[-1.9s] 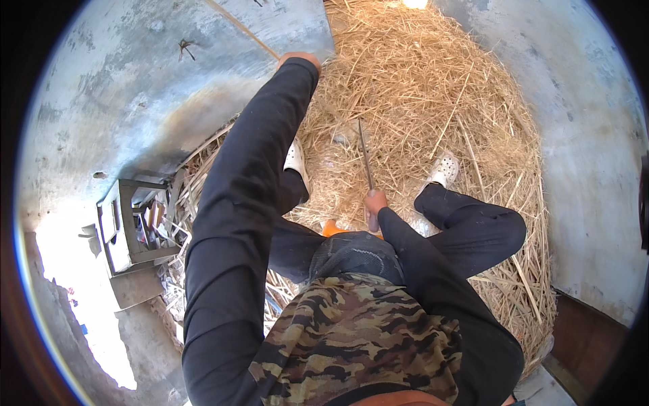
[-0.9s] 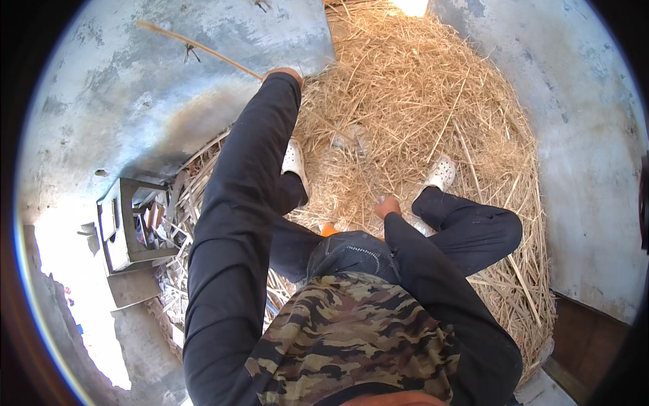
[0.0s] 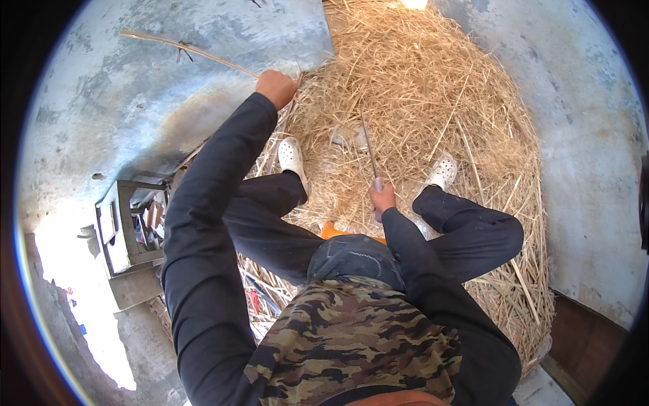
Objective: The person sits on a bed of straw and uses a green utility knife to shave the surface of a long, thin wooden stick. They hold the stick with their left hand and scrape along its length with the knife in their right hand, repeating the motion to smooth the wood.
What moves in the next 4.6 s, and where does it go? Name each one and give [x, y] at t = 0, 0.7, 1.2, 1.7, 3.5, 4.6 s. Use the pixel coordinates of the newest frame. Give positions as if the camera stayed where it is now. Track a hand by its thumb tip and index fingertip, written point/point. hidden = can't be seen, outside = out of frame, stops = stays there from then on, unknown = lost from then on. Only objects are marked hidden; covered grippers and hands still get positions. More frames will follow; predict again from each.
long thin wooden stick: [251, 74] [240, 83] [244, 79] [257, 66] [316, 69] [434, 161]
long dark machete: [370, 157] [372, 145] [374, 127] [377, 119] [592, 189] [445, 256]
left hand: [287, 89]/[284, 91] [282, 100]/[271, 96] [284, 97]/[276, 92] [290, 87]/[288, 83] [267, 115]/[269, 116] [407, 205]/[410, 205]
right hand: [373, 188]/[375, 191] [373, 184]/[378, 182] [372, 177]/[379, 174] [373, 178]/[377, 173] [529, 233]/[536, 232] [413, 272]/[420, 274]

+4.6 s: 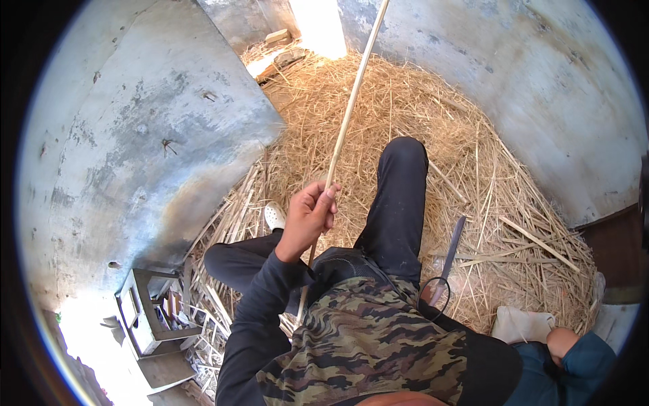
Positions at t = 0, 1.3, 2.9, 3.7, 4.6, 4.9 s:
long thin wooden stick: [338, 150] [275, 91] [303, 140] [307, 153] [324, 167] [305, 144]
long dark machete: [450, 256] [427, 249] hidden hidden hidden hidden
green utility knife: hidden [450, 130] [319, 126] [326, 121] [393, 73] [321, 146]
left hand: [332, 189]/[339, 191] [274, 105]/[285, 102] [302, 151]/[309, 147] [308, 186]/[315, 177] [312, 227]/[321, 219] [302, 180]/[310, 172]
right hand: [423, 283]/[431, 282] [454, 157]/[447, 128] [308, 131]/[334, 125] [313, 130]/[337, 128] [376, 69]/[392, 82] [310, 154]/[338, 143]

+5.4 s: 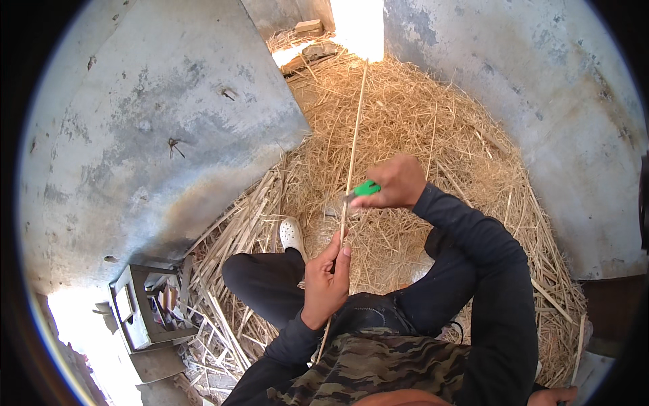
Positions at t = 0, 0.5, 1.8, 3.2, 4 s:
long thin wooden stick: [346, 203] [363, 216] [346, 198] [342, 206] [344, 204]
green utility knife: [367, 189] [392, 140] [364, 193] [427, 128] [362, 202]
left hand: [349, 248]/[344, 229] [356, 270]/[354, 250] [337, 239]/[354, 232] [332, 258]/[344, 245] [337, 251]/[351, 240]
right hand: [355, 199]/[387, 185] [376, 151]/[403, 152] [350, 205]/[382, 192] [406, 124]/[428, 141] [348, 216]/[378, 203]

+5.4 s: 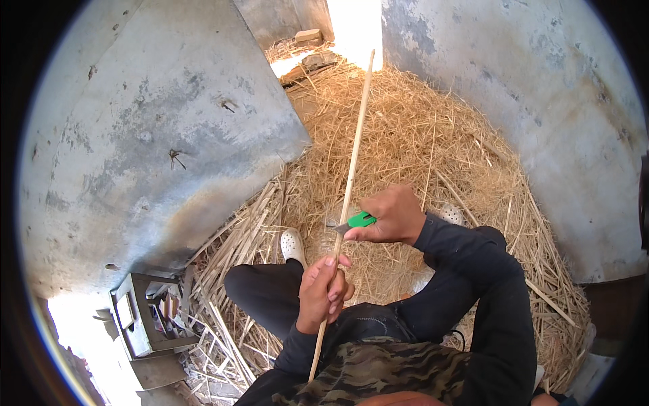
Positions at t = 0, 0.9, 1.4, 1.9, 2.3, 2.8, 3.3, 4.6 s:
long thin wooden stick: [346, 206] [353, 219] [369, 233] [350, 210] [349, 215] [385, 234] [350, 226] [360, 218]
green utility knife: [360, 220] [383, 165] [448, 117] [374, 192] [371, 194] [446, 107] [446, 133] [385, 162]
left hand: [327, 257]/[348, 263] [335, 273]/[354, 279] [344, 296]/[360, 300] [334, 255]/[354, 259] [335, 266]/[354, 271] [352, 301]/[367, 308] [335, 278]/[350, 272] [346, 281]/[361, 280]
right hand: [348, 234]/[381, 213] [368, 181]/[397, 171] [428, 111]/[442, 127] [359, 212]/[392, 198] [358, 210]/[387, 196] [431, 106]/[449, 119] [430, 126]/[441, 142] [370, 176]/[398, 169]

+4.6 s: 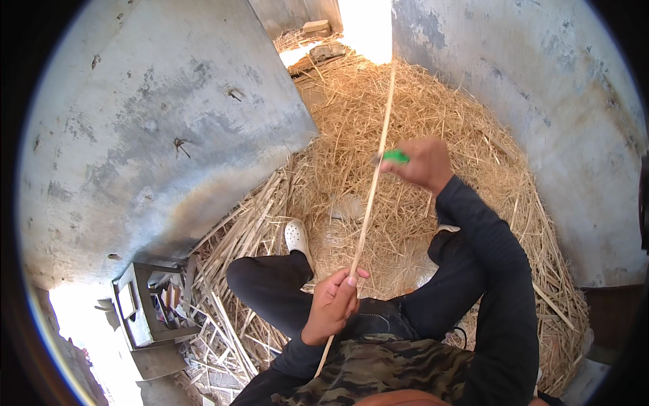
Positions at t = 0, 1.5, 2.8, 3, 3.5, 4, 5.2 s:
long thin wooden stick: [368, 213] [364, 214] [361, 210] [357, 207] [365, 221] [383, 231] [355, 208]
green utility knife: [394, 156] [393, 156] [393, 164] [372, 212] [402, 142] [436, 113] [372, 207]
left hand: [353, 277]/[368, 276] [350, 269]/[362, 266] [349, 263]/[362, 254] [344, 265]/[357, 258] [351, 283]/[363, 277] [356, 307]/[369, 305] [352, 261]/[357, 239]
right hand: [380, 170]/[408, 164] [376, 167]/[406, 168] [372, 184]/[405, 179] [359, 225]/[392, 204] [381, 156]/[408, 160] [418, 110]/[429, 120] [361, 214]/[396, 199]

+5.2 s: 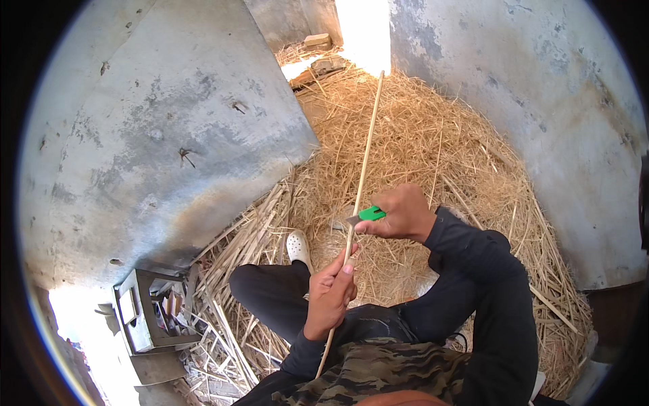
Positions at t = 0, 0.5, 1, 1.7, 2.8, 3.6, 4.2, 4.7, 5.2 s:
long thin wooden stick: [355, 215] [356, 223] [392, 240] [356, 222] [380, 242] [353, 224] [371, 243] [369, 236] [377, 247]
green utility knife: [371, 214] [379, 186] [450, 112] [381, 185] [426, 123] [373, 205] [420, 130] [403, 145] [436, 119]
left hand: [352, 265]/[357, 245] [346, 287]/[357, 269] [360, 325]/[373, 310] [355, 273]/[347, 245] [363, 317]/[360, 285] [354, 273]/[346, 241] [359, 308]/[353, 275] [361, 309]/[352, 276] [359, 322]/[353, 291]
right hand: [361, 221]/[394, 207] [364, 202]/[395, 196] [438, 103]/[451, 126] [364, 209]/[397, 200] [414, 119]/[432, 134] [358, 219]/[389, 204] [399, 134]/[421, 150] [389, 154]/[415, 158] [425, 115]/[446, 130]

